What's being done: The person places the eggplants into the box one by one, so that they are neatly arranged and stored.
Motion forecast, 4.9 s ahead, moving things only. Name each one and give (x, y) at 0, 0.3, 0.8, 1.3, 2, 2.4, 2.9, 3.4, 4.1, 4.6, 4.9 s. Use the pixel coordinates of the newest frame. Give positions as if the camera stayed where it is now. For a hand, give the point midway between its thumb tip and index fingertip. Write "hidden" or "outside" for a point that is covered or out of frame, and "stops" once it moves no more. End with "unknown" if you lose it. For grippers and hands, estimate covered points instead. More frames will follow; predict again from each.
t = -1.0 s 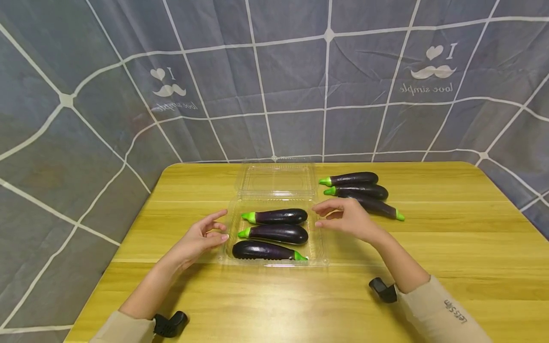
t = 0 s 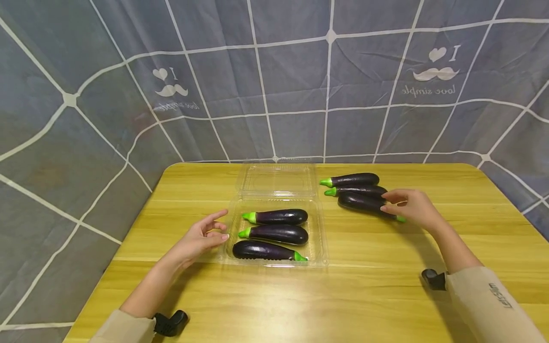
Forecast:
purple eggplant with green stem: (368, 205) (368, 205) (365, 205) (362, 207) (359, 207) (357, 205) (352, 206) (334, 207) (303, 213) (283, 216) (277, 219)
right hand: (380, 202) (378, 205) (376, 209) (372, 211) (368, 211) (368, 210) (363, 209) (344, 210) (312, 213) (291, 216) (284, 219)

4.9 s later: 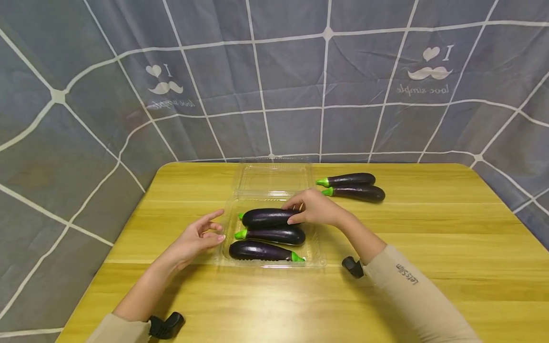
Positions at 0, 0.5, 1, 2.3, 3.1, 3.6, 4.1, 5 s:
right hand: (282, 218) (274, 217) (272, 218) (301, 203) (350, 196) (365, 193) stops

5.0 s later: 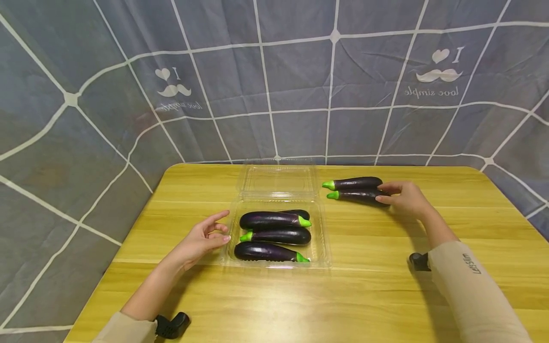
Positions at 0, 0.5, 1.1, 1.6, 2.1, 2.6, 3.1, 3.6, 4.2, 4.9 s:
purple eggplant with green stem: (361, 196) (362, 196) (361, 196) (361, 196) (360, 193) (352, 196) (338, 204) (323, 210) (303, 216) (287, 225)
right hand: (375, 193) (374, 195) (375, 195) (375, 196) (375, 193) (369, 197) (355, 205) (339, 210) (321, 216) (300, 223)

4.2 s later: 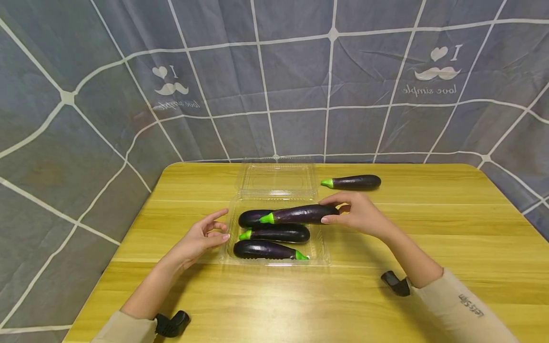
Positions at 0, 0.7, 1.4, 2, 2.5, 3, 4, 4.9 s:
purple eggplant with green stem: (301, 214) (285, 224) (279, 229) (275, 230) (274, 230) (274, 232) (275, 239) (275, 239)
right hand: (319, 214) (298, 222) (290, 228) (285, 230) (283, 231) (285, 231) (325, 204) (358, 189)

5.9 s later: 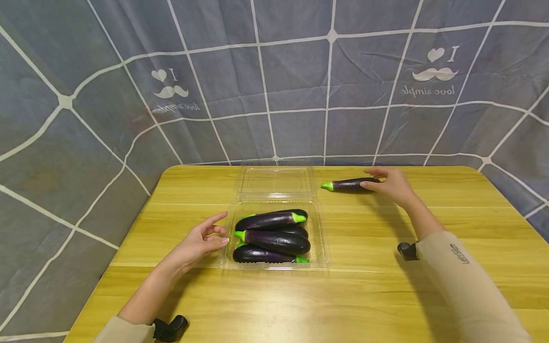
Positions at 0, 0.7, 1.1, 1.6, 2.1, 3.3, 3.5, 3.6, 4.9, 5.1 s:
purple eggplant with green stem: (353, 186) (353, 186) (353, 184) (352, 185) (353, 186) (342, 182) (333, 185) (326, 188) (274, 206) (274, 205)
right hand: (361, 178) (359, 178) (358, 180) (358, 183) (359, 185) (349, 181) (340, 184) (333, 186) (280, 205) (280, 205)

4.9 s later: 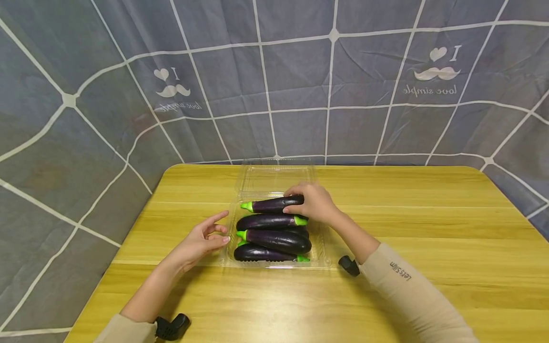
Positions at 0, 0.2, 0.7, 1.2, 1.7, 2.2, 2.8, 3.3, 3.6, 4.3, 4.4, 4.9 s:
right hand: (281, 204) (281, 204) (278, 204) (277, 202) (279, 196) (294, 185) (309, 180) (317, 183) (316, 187) stops

